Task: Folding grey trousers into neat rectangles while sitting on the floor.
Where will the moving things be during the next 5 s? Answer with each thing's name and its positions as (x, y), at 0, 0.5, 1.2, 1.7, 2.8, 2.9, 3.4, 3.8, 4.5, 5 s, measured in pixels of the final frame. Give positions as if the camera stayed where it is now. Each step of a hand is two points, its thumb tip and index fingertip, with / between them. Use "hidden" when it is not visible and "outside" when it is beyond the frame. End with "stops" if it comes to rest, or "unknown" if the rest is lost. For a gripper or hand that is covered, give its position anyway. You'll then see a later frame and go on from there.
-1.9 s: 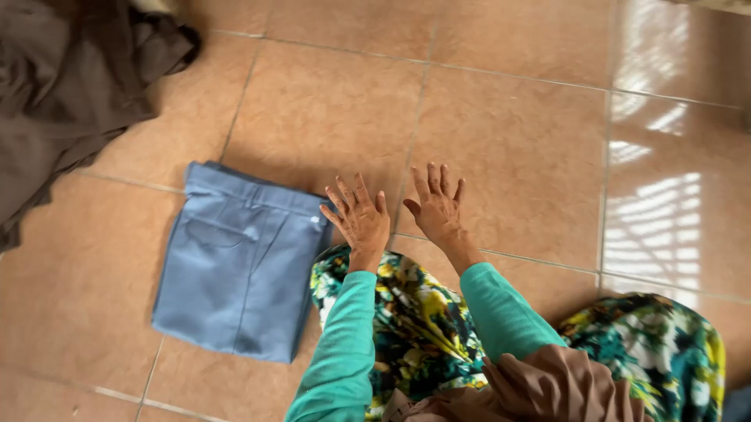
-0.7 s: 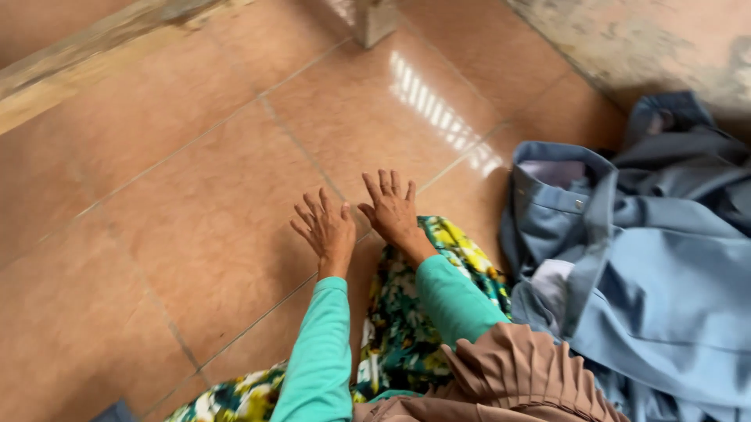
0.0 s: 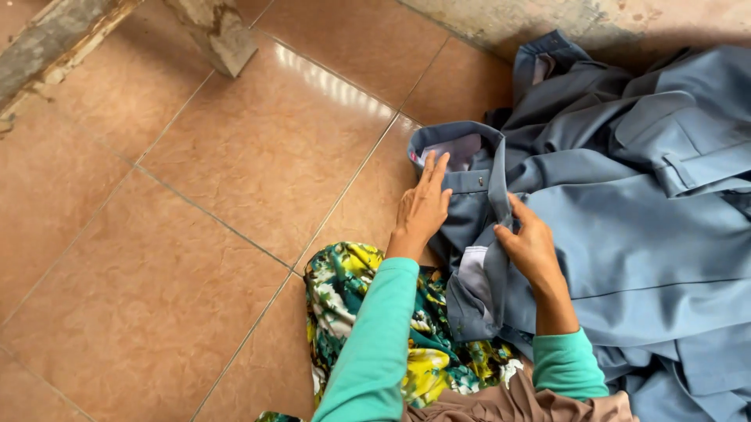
grey-blue trousers: (598, 252) (544, 212) (499, 219) (473, 224) (307, 202) (290, 210) (240, 274) (202, 295) (164, 353) (156, 366)
left hand: (448, 194)/(446, 155) (334, 189)/(332, 190) (301, 204)/(302, 207) (291, 195)/(260, 216) (179, 341)/(172, 358) (163, 363)/(148, 388) outside (185, 365)/(211, 359) outside (171, 417)/outside
right hand: (495, 227)/(507, 193) (460, 67)/(467, 37) (396, 150)/(399, 150) (331, 243)/(329, 233) (239, 283)/(211, 282) (233, 303)/(198, 306) (237, 388)/(213, 372) (213, 376)/(202, 367) (257, 355)/(224, 355) (267, 293)/(234, 264)

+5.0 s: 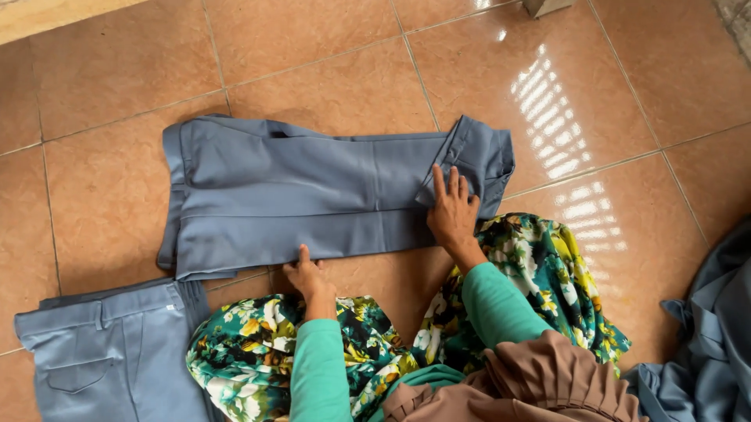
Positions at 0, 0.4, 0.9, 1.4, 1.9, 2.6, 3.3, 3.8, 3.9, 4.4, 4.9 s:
grey-blue trousers: (334, 197) (341, 182) (338, 188) (337, 182) (354, 180) (355, 180) (366, 175) stops
left hand: (304, 241)/(287, 257) (219, 190)/(228, 181) (277, 231)/(276, 243) (289, 228)/(299, 245) (290, 223)/(292, 252) (300, 145)/(294, 122) (294, 127)/(289, 120) (392, 213)/(389, 199) (390, 226)/(387, 205) (379, 226)/(378, 223) (384, 202)/(372, 185)
right hand: (435, 209)/(437, 166) (514, 133)/(522, 122) (497, 177)/(509, 175) (488, 139)/(500, 132) (522, 168)/(531, 172) (516, 175)/(530, 192) (521, 180)/(553, 192) (511, 176)/(532, 201) (512, 172)/(534, 202) (522, 184)/(537, 200) (517, 169)/(525, 167)

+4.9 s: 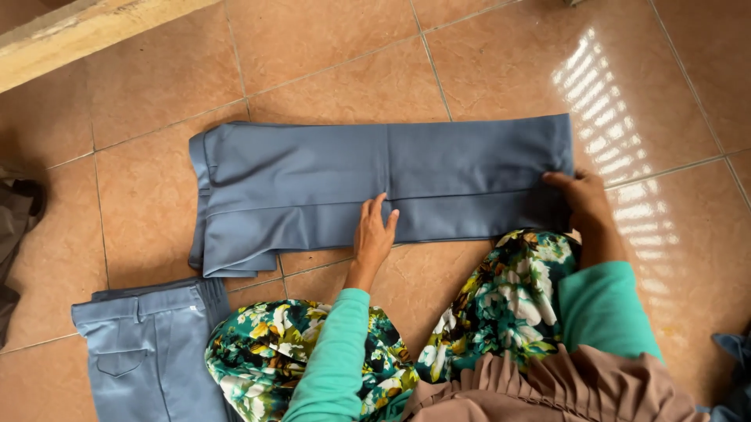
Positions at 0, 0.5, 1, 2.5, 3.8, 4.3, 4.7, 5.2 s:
grey-blue trousers: (381, 182) (447, 164) (379, 182) (377, 185) (310, 257) (342, 197) (353, 193) (372, 253)
left hand: (396, 212)/(386, 194) (546, 189)/(536, 163) (353, 180)/(374, 183) (313, 216)/(314, 213) (270, 295)/(275, 285) (363, 213)/(360, 198) (363, 244)/(366, 251) (351, 305)/(343, 287)
right hand: (542, 179)/(552, 177) (635, 60)/(638, 35) (416, 165)/(418, 154) (388, 205)/(391, 181) (404, 273)/(377, 257) (400, 243)/(414, 222) (405, 252)/(424, 221) (446, 196)/(445, 197)

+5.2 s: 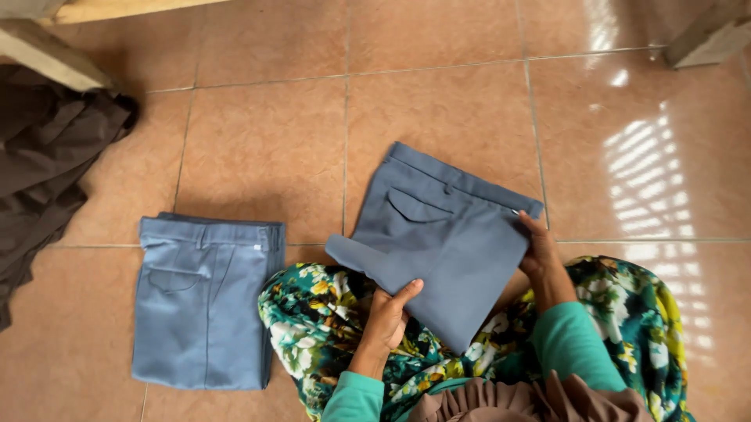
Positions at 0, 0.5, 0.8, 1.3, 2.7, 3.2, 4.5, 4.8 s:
grey-blue trousers: (440, 240) (311, 209) (148, 271) (188, 304) (198, 305) stops
left hand: (425, 276)/(410, 263) (250, 247)/(246, 236) (126, 353)/(116, 342) (179, 365)/(168, 377) (273, 217)/(235, 203) (371, 195)/(346, 171) outside outside
right hand: (517, 208)/(509, 212) (395, 144)/(399, 126) (210, 198)/(225, 169) (253, 245)/(261, 211) (313, 204)/(315, 170) (411, 189)/(425, 157) outside outside

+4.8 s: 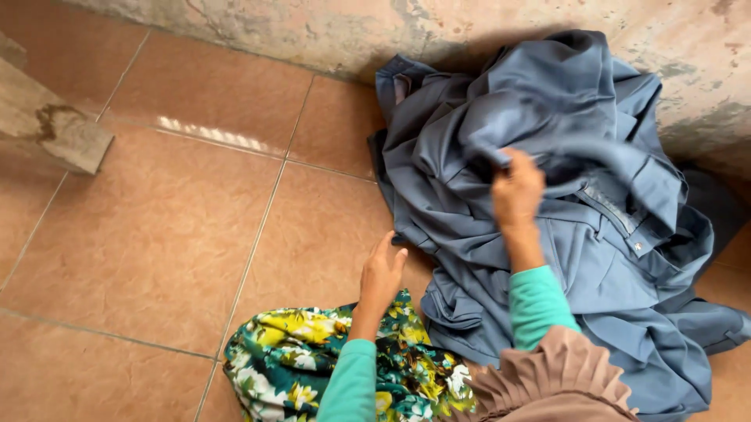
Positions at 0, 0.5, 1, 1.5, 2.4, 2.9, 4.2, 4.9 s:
grey-blue trousers: (563, 123) (460, 176) (407, 162) (353, 193) (289, 234) (249, 266) (108, 413) outside
left hand: (404, 250)/(392, 230) (296, 242)/(296, 242) (207, 247)/(223, 238) (173, 301)/(158, 292) (110, 356)/(120, 351) (39, 373)/(70, 384) outside outside
right hand: (496, 162)/(495, 155) (327, 277)/(317, 247) (398, 186)/(402, 185) (238, 204)/(229, 185) (176, 343)/(167, 331) (209, 347)/(177, 324) outside outside

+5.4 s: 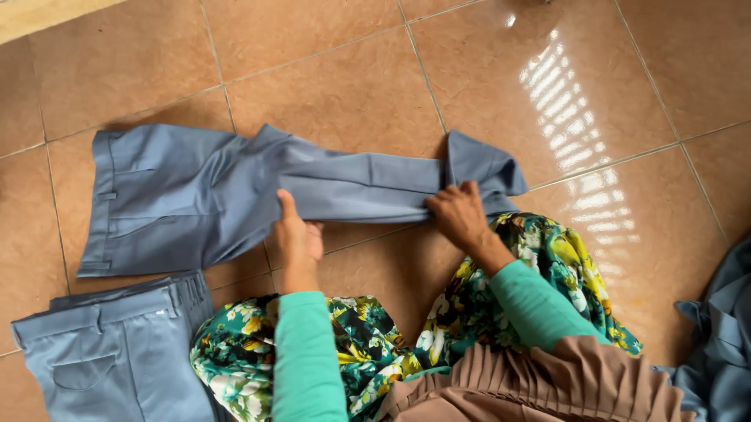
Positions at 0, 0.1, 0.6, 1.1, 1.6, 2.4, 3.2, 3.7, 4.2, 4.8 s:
grey-blue trousers: (305, 188) (297, 185) (284, 125) (293, 181) (289, 182) (286, 172) (282, 184) (296, 185) (342, 176) (358, 175)
left hand: (280, 181)/(289, 206) (249, 161)/(258, 187) (153, 157)/(172, 184) (285, 237)/(300, 250) (374, 234)/(388, 240) (289, 199)/(308, 199) (267, 220)/(262, 227) (282, 220)/(276, 228) (307, 224)/(268, 237) (468, 196)/(461, 187)
right hand: (432, 208)/(429, 207) (440, 188)/(440, 185) (472, 117)/(467, 122) (468, 185)/(480, 179) (462, 182)/(477, 167) (440, 112)/(459, 110) (449, 197)/(476, 185) (479, 178)/(494, 162) (562, 155)/(560, 135) (463, 118)/(469, 79)

